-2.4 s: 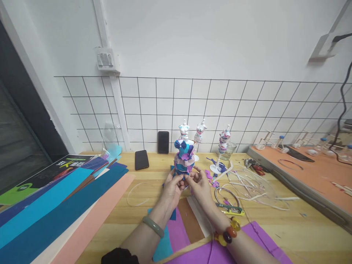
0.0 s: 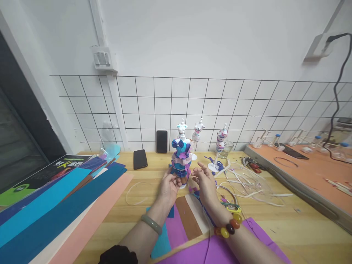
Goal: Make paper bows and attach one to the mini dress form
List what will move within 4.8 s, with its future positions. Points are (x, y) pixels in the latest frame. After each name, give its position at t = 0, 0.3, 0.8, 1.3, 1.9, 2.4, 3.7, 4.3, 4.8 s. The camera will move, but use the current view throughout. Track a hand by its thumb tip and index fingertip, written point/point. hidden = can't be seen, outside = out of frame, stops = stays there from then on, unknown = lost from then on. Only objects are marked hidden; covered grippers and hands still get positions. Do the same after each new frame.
left hand: (177, 177)/(174, 168) (178, 178)/(175, 170) (178, 179)/(176, 168) (179, 177)/(177, 166) (181, 173)/(176, 165) (178, 173)/(175, 165) (183, 175)/(174, 163) stops
right hand: (197, 172)/(198, 163) (195, 175)/(196, 163) (184, 174)/(191, 163) (184, 173)/(191, 163) (186, 172)/(190, 163) (189, 171)/(192, 163) (189, 176)/(194, 163) (188, 178)/(191, 164) (189, 173)/(194, 164)

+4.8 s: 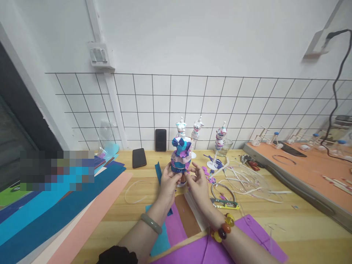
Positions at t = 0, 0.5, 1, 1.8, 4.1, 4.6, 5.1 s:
left hand: (183, 173)/(173, 162) (182, 174)/(173, 162) (183, 173)/(173, 162) (183, 174)/(174, 162) (168, 167)/(170, 171) stops

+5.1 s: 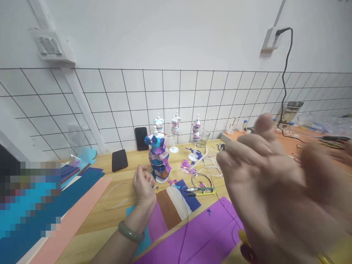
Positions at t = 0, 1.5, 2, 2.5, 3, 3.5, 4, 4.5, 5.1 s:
left hand: (143, 166)/(146, 170) (148, 170)/(149, 173) stops

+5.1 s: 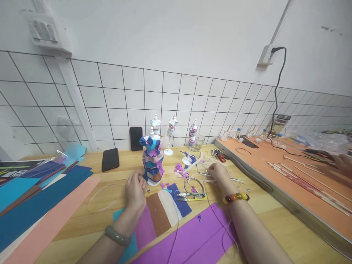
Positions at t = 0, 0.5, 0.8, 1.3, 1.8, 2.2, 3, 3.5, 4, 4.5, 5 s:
dark teal paper strip folded into a bow: (145, 177) (145, 177) (145, 177) (145, 177) (145, 177) (145, 177) (145, 177) (145, 177) (145, 177) (149, 172) (150, 170)
thin metal pin: hidden hidden hidden hidden hidden hidden hidden hidden (193, 162) (159, 179) (155, 175)
left hand: (141, 172)/(142, 175) (141, 172)/(141, 175) (141, 172)/(142, 175) (141, 172)/(141, 175) (141, 172)/(141, 176) (141, 172)/(141, 175) (141, 172)/(141, 175) (141, 172)/(141, 175) (143, 173)/(143, 174) (149, 172)/(145, 168) (152, 172)/(148, 165)

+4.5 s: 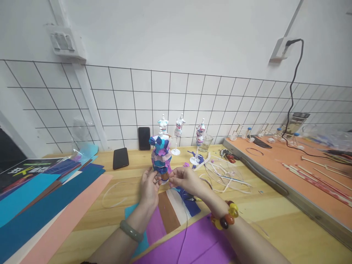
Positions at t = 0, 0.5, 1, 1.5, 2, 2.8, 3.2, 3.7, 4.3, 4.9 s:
thin metal pin: (168, 177) (164, 174) (163, 171) (161, 169) (162, 170) (163, 170) (164, 169) (162, 170) (162, 170) (170, 167)
right hand: (169, 179)/(169, 180) (167, 176)/(164, 174) (166, 173)/(164, 173) (164, 172)/(161, 170) (166, 173)/(161, 169) (167, 175)/(161, 169) (168, 173)/(163, 170) (167, 174)/(162, 169) (166, 174)/(161, 170) (173, 168)/(169, 167)

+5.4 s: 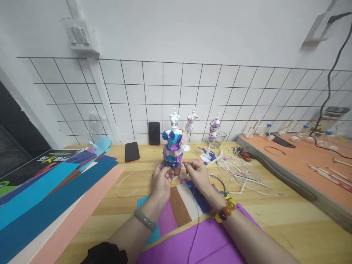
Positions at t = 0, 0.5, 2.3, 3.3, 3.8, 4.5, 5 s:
dark teal paper strip folded into a bow: (168, 164) (168, 164) (164, 177) stops
thin metal pin: (183, 163) (173, 165) (205, 149) hidden hidden hidden hidden
left hand: (171, 168)/(167, 161) (172, 168)/(169, 160) (160, 164)/(157, 162) (162, 181)/(156, 175) (177, 245)/(177, 223) (199, 263)/(196, 250) (176, 226)/(180, 233)
right hand: (186, 163)/(182, 164) (180, 173)/(173, 165) (210, 154)/(210, 152) unknown

